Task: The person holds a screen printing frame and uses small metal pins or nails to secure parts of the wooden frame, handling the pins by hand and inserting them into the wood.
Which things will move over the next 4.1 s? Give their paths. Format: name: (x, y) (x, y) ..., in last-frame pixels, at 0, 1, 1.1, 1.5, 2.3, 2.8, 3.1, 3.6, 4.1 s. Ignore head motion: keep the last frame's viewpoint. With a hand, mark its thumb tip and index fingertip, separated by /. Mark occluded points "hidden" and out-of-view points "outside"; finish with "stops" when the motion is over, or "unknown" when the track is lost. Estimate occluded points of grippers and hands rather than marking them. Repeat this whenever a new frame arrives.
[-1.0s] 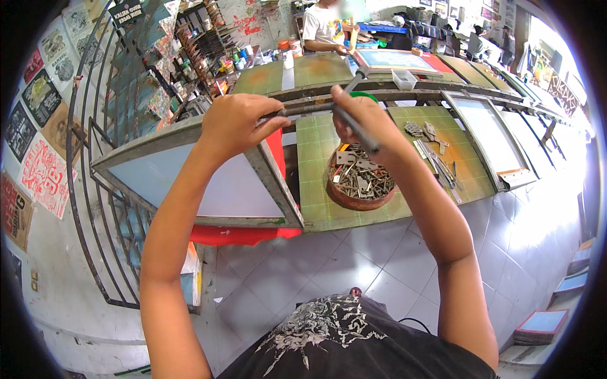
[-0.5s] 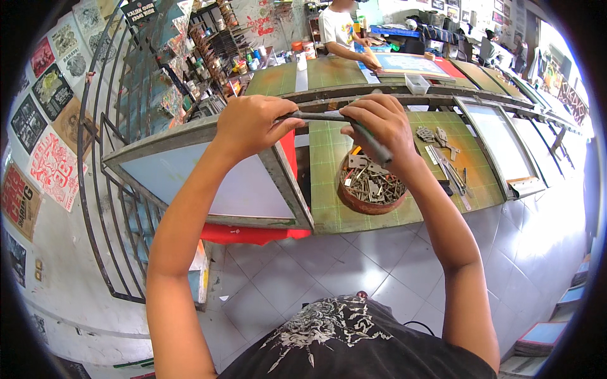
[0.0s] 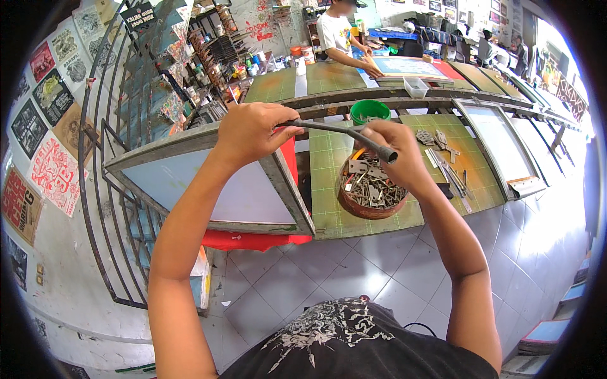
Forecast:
Y-shaped metal socket wrench: (349, 132) (345, 123) (344, 126) (339, 114) (344, 119) (335, 127) (334, 116) (339, 130) (341, 125)
wooden screen printing frame with pale blue mesh: (216, 182) (224, 184) (226, 185) (231, 183) (215, 186) (226, 182) (232, 181) stops
left hand: (300, 131)/(293, 118) (292, 129)/(288, 116) (291, 129)/(286, 116) (291, 131)/(284, 117) (296, 134)/(289, 115) (292, 133)/(283, 120) (289, 139)/(282, 121) (287, 136)/(280, 125) (286, 140)/(285, 113)
right hand: (362, 129)/(360, 137) (357, 131)/(358, 112) (353, 133)/(353, 117) (343, 106)/(344, 135) (345, 99)/(348, 127) (339, 126)/(344, 121) (340, 99)/(326, 113) (349, 141)/(356, 122) (350, 95)/(340, 113)

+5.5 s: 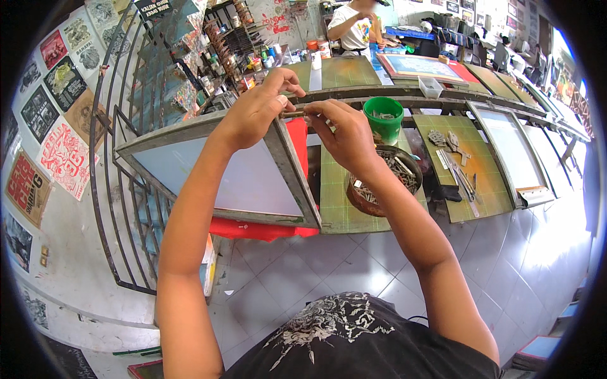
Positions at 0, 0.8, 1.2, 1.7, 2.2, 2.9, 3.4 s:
wooden screen printing frame with pale blue mesh: (228, 174) (224, 177) (230, 176) (238, 174) (222, 168) (183, 125) (211, 165)
left hand: (281, 101)/(296, 81) (281, 90)/(299, 76) (288, 87)/(301, 83) (288, 84)/(301, 79) (212, 116)/(212, 93) (94, 86)/(96, 82) (140, 150)/(154, 146)
right hand: (310, 120)/(309, 111) (330, 156)/(333, 158) (332, 225)/(335, 221) (329, 215)/(336, 216) (305, 203)/(307, 198) (255, 202)/(286, 179) (271, 215)/(277, 212)

